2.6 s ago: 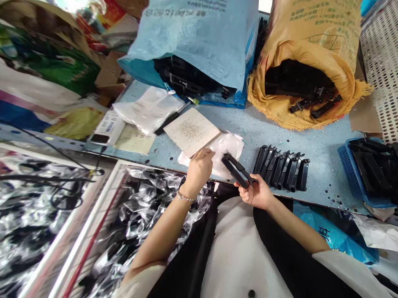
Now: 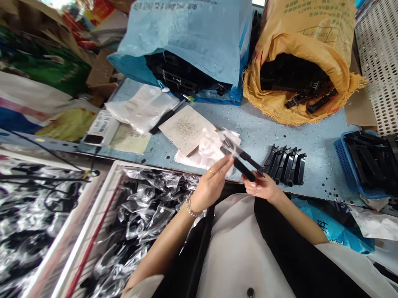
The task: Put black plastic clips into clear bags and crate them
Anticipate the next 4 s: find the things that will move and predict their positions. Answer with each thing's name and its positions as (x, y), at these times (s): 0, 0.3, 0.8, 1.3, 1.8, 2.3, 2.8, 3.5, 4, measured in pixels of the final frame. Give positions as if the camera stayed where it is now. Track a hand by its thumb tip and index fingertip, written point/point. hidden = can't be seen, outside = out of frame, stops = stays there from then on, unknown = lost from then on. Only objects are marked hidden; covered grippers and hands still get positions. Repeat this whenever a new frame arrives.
black plastic clip: (243, 161) (241, 165) (165, 228) hidden hidden hidden hidden hidden hidden
black plastic clip: (273, 163) (273, 163) (273, 168) (265, 161) (256, 157) (236, 163) (233, 161) (177, 212) hidden
clear plastic bag: (219, 146) (230, 154) (167, 221) hidden hidden hidden hidden hidden hidden
clear plastic bag: hidden hidden hidden hidden (221, 153) (222, 150) (222, 149) (175, 209) hidden
left hand: (223, 177)/(234, 160) (230, 182)/(244, 170) (182, 214)/(178, 221) unknown
right hand: (247, 173)/(245, 179) (243, 176)/(243, 183) (273, 156)/(265, 153) (268, 164)/(266, 151) (259, 164)/(256, 164) (242, 169)/(236, 171) (234, 165)/(230, 167) (253, 173)/(247, 168) (279, 174)/(284, 170)

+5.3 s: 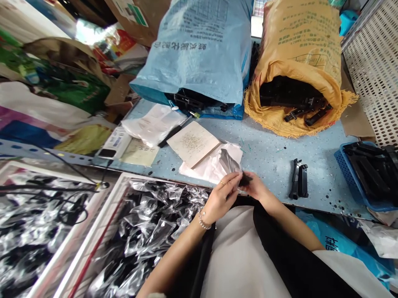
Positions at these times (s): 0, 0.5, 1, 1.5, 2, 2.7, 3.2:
black plastic clip: (235, 169) (202, 221) hidden hidden hidden hidden hidden
black plastic clip: (299, 180) (299, 180) (300, 180) (265, 167) (244, 152) (241, 174) (249, 160)
clear plastic bag: (230, 164) (201, 219) hidden hidden hidden hidden hidden
clear plastic bag: hidden hidden hidden (226, 164) (222, 164) (225, 161) (245, 155)
left hand: (234, 189)/(241, 174) (199, 224)/(203, 216) unknown
right hand: (237, 175)/(238, 179) (248, 190)/(242, 182) (300, 189)/(304, 188) (264, 178)/(263, 181) (243, 162)/(244, 163) (246, 178)/(239, 187) (246, 164)/(243, 169)

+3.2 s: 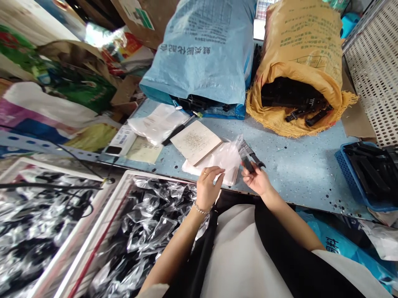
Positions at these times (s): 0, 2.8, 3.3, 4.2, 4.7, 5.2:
black plastic clip: hidden (288, 113) (269, 165) (264, 162) (260, 158) (261, 150)
left hand: (225, 177)/(229, 173) (293, 113)/(293, 115) (287, 164)/(277, 151) (278, 152)/(276, 159) unknown
right hand: (247, 161)/(243, 166) (348, 146)/(345, 140) (289, 154)/(288, 155) (276, 175)/(276, 174) (271, 171)/(270, 181) (269, 160)/(273, 178)

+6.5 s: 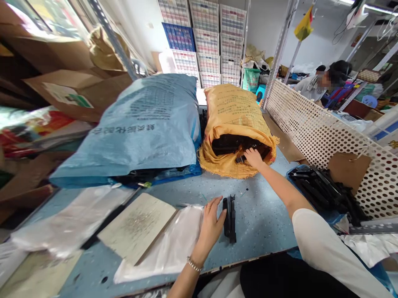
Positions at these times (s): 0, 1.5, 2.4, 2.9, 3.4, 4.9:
black plastic clip: (244, 156) hidden hidden hidden (235, 212) (235, 212)
black plastic clip: hidden (256, 157) (237, 214) (225, 212) (216, 205) (236, 223)
right hand: (247, 157)/(244, 154) (248, 167)/(247, 171) (243, 193)/(244, 194) (229, 238)/(235, 228) (229, 225)/(237, 235) (235, 245)/(245, 239)

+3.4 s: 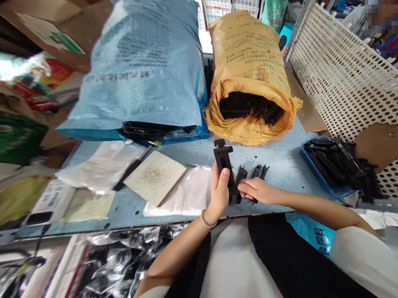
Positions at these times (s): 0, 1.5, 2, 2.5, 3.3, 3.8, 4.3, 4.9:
black plastic clip: (225, 168) (244, 187) (219, 166) (239, 187) (239, 187) (239, 187) (239, 187) hidden
black plastic clip: hidden hidden hidden hidden (233, 172) (222, 167) (238, 188) hidden
black plastic clip: hidden hidden hidden hidden (272, 116) (272, 116) (271, 116) (246, 171)
right hand: (237, 188)/(244, 196) (241, 205)/(251, 201) (234, 157)/(242, 166) unknown

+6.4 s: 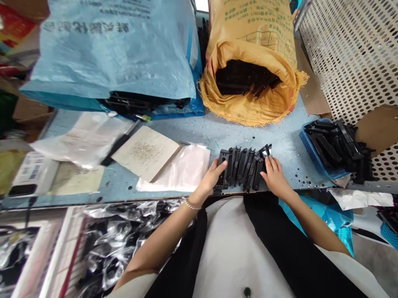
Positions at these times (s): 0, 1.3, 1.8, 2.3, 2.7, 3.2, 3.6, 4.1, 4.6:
black plastic clip: (264, 164) (268, 152) stops
black plastic clip: (222, 169) (194, 174) (207, 177) (200, 176) (202, 176) (200, 206) (206, 154) (161, 146) (171, 155)
clear plastic bag: hidden hidden hidden hidden hidden hidden (192, 166) (187, 170) (184, 169)
right hand: (261, 168)/(262, 156) (221, 179)/(230, 193) (225, 181)/(233, 196) (225, 190)/(231, 195) (223, 189)/(228, 190) (233, 188)/(225, 182) (225, 167)/(224, 165) (195, 153)/(191, 157) (204, 162)/(200, 167)

